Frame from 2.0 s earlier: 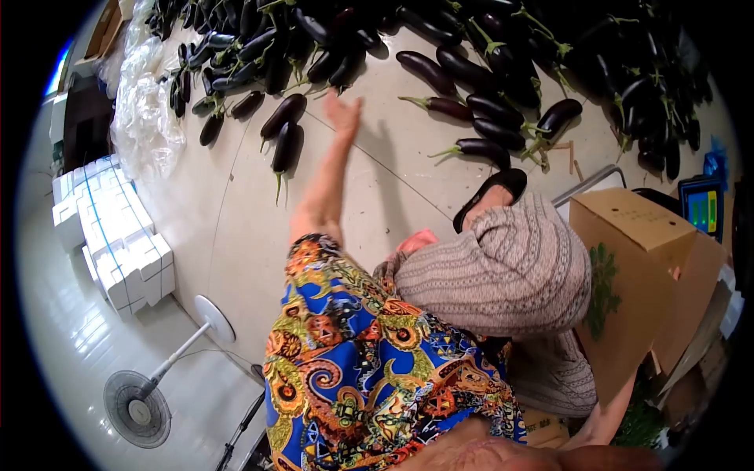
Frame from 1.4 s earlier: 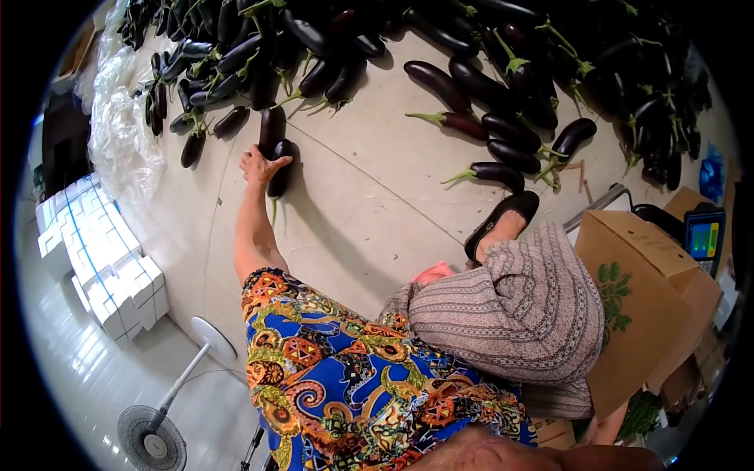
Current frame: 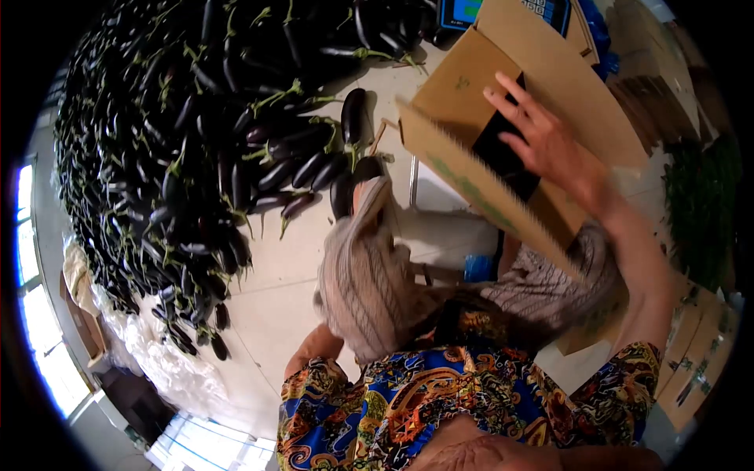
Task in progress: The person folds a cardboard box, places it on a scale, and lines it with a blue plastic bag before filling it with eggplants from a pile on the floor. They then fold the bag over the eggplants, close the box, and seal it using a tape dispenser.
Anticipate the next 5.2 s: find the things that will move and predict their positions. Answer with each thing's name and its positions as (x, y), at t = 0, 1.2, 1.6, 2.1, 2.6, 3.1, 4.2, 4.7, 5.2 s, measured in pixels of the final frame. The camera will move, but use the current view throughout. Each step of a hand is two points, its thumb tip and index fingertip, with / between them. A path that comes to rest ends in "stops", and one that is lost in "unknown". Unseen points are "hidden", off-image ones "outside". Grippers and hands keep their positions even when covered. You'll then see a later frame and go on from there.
cardboard box with green print: (518, 141) (545, 148) (527, 140) (516, 126) (517, 103) (498, 108) (492, 90) (490, 96) (473, 107)
left hand: (360, 284)/(360, 285) (429, 130)/(435, 133) (408, 133)/(413, 133) (350, 91)/(358, 86) (365, 19)/(367, 9) (431, 39)/(379, 14) (440, 20)/(390, 1) (442, 9)/outside (422, 25)/(413, 24)
right hand: (510, 134)/(489, 94) (606, 48)/(613, 34) (582, 34)/(581, 17) (578, 47)/(583, 36) (601, 46)/(601, 37) (590, 38)/(595, 26) (557, 111)/(592, 73) (522, 118)/(511, 108) (537, 107)/(573, 113)

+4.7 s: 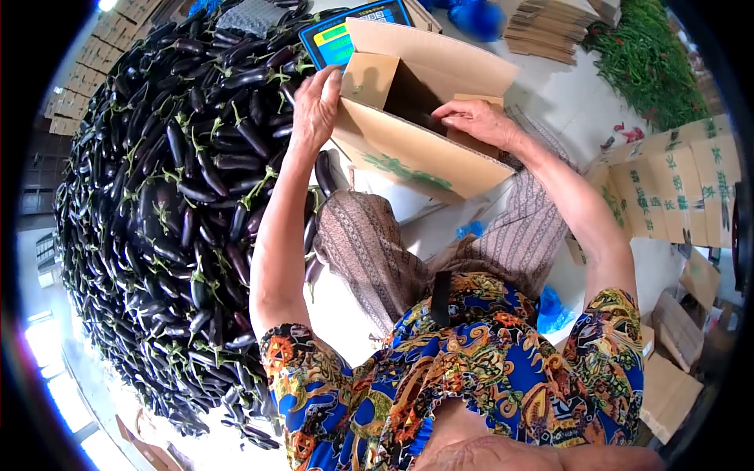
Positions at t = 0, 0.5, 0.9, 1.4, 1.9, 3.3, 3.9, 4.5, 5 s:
cardboard box with green print: (418, 115) (412, 130) (408, 146) (405, 152) (404, 145) (420, 142) (426, 133) (415, 134) (403, 143)
yellow tape dispenser: hidden hidden hidden hidden hidden (530, 110) (534, 139) (563, 62) (488, 52)
left hand: (339, 75)/(334, 67) (336, 91)/(331, 91) (302, 136)/(318, 142) (328, 99)/(332, 101) (330, 99)/(312, 110) (339, 100)/(335, 89) (334, 106)/(321, 92) (329, 110)/(322, 91) (346, 115)/(332, 96)
right hand: (445, 120)/(434, 116) (446, 107)/(477, 93) (447, 128)/(444, 105) (451, 117)/(468, 86) (428, 107)/(448, 79) (445, 79)/(449, 73) (547, 152)/(548, 138) (570, 79)/(561, 68) (511, 90)/(498, 52)

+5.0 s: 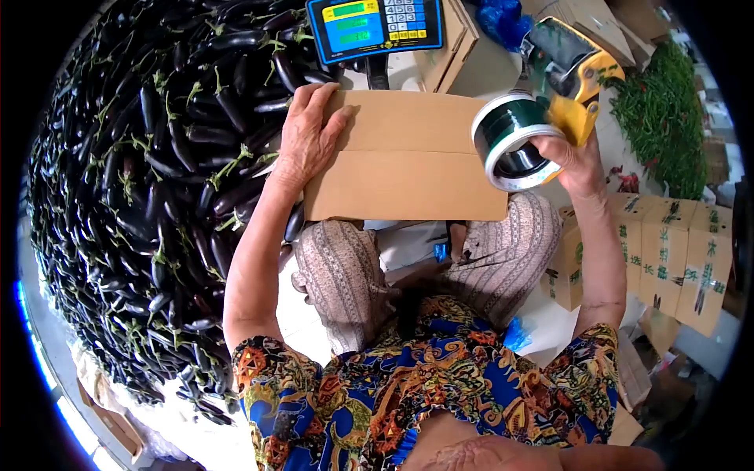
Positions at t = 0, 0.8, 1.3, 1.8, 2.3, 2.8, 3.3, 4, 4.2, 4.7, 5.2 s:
cardboard box with green print: (406, 155) (381, 164) (346, 181) (346, 181) (346, 181) (346, 181) (346, 181) (346, 181) (302, 190) (310, 188) (315, 188)
yellow tape dispenser: (544, 108) (428, 132) (427, 136) (406, 139) (452, 127) (462, 113) (383, 134) (352, 145) (342, 149) (369, 145) (373, 142)
left hand: (348, 111)/(335, 86) (341, 84)/(352, 80) (339, 106)/(377, 125) (365, 120)/(376, 130) (326, 121)/(336, 134) (322, 119)/(333, 126) (252, 141)/(263, 148) (304, 147)/(307, 151) (314, 146)/(315, 151) (322, 146)/(321, 152) (321, 118)/(331, 108)
right hand: (544, 144)/(537, 92) (434, 172)/(451, 114) (430, 178)/(447, 119) (419, 181)/(431, 117) (466, 172)/(480, 106) (457, 157)/(482, 97) (408, 170)/(415, 106) (381, 173)/(369, 111) (374, 175)/(358, 116) (388, 169)/(379, 114) (387, 170)/(381, 116)

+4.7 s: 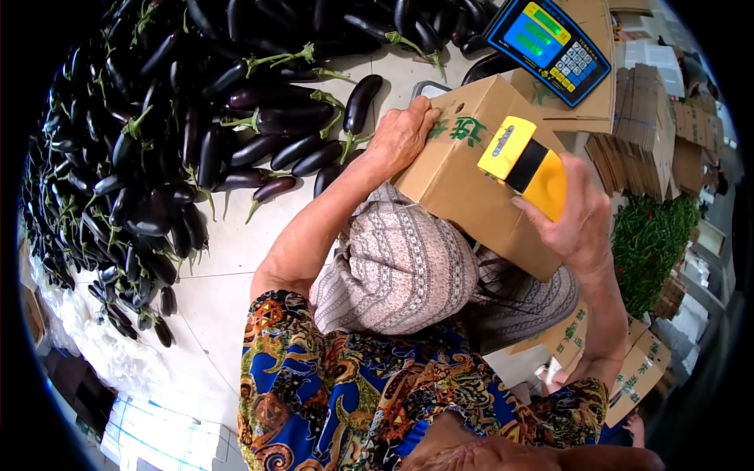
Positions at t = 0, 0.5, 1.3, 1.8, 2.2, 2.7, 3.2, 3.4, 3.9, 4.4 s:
cardboard box with green print: (471, 177) (472, 178) (590, 228) (586, 222) (577, 210) (564, 200) (554, 195) (557, 200) (554, 193) (562, 195)
yellow tape dispenser: (523, 167) (523, 165) (568, 216) (570, 232) (539, 215) (522, 218) (558, 229) (556, 225) (510, 201) (524, 200)
left hand: (436, 113)/(425, 115) (465, 91)/(466, 84) (491, 92)/(481, 63) (482, 78)/(470, 48) (479, 70)/(471, 44) (484, 68)/(473, 42) (484, 70)/(474, 44) (491, 72)/(480, 50) (500, 78)/(487, 53) (504, 74)/(473, 34)
right hand: (522, 198)/(559, 157) (519, 197)/(556, 158) (559, 240)/(594, 208) (554, 253)/(586, 226) (525, 225)/(548, 210) (515, 232)/(532, 222) (537, 223)/(546, 208) (531, 219)/(536, 210) (511, 205)/(518, 202) (521, 166)/(520, 150)

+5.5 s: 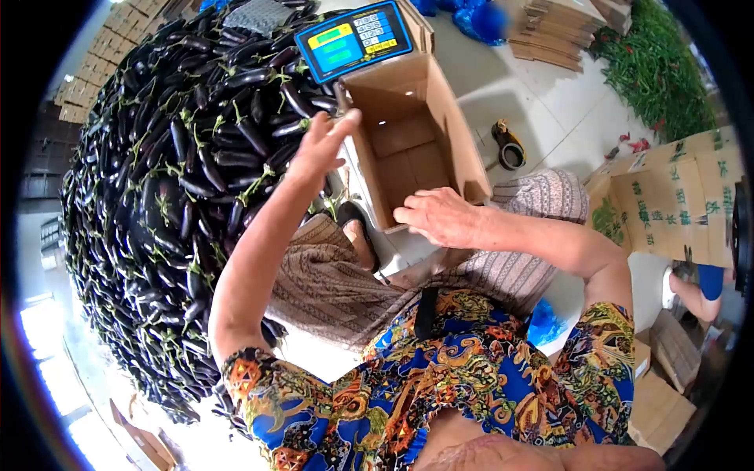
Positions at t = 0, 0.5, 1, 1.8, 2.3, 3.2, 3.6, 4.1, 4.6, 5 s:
cardboard box with green print: (410, 144) (400, 153) (406, 144) (465, 166) stops
blue plastic bag: (524, 254) (524, 254) (524, 254) (524, 254) (524, 266) (453, 146) (320, 176) (396, 177) (442, 151) (442, 159)
left hand: (353, 113)/(331, 115) (361, 131)/(357, 122) (363, 157)/(370, 159) (294, 164)/(297, 164) (338, 116)/(339, 112) (333, 104)/(341, 61) (355, 214)/(371, 104) (427, 122)/(426, 105) (418, 109)/(395, 87) (423, 126)/(423, 124)
right hand: (411, 227)/(411, 217) (454, 97)/(458, 108) (466, 122)/(475, 129) (547, 268)/(553, 263) (548, 260)/(545, 261) (566, 138)/(562, 127) (349, 98)/(351, 91) (425, 125)/(430, 124) (491, 119)/(473, 104) (479, 123)/(468, 111)

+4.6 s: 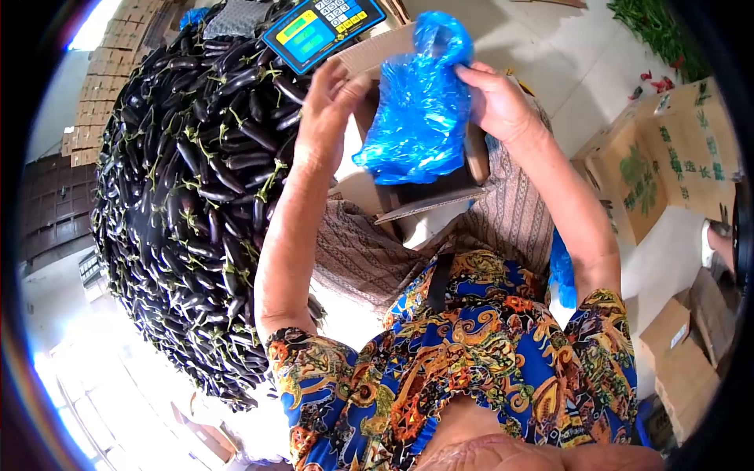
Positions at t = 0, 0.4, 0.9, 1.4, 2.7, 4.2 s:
blue plastic bag: (418, 112) (420, 120) (421, 111) (393, 128) (473, 135) (392, 146)
left hand: (365, 76)/(347, 60) (373, 93)/(374, 91) (354, 100)/(359, 100) (464, 116)/(441, 74) (454, 120)/(444, 115) (305, 91)/(316, 83)
right hand: (459, 65)/(437, 54) (452, 72)/(438, 63) (455, 64)/(438, 51) (457, 79)/(431, 85) (501, 50)/(475, 56) (432, 144)/(411, 104)

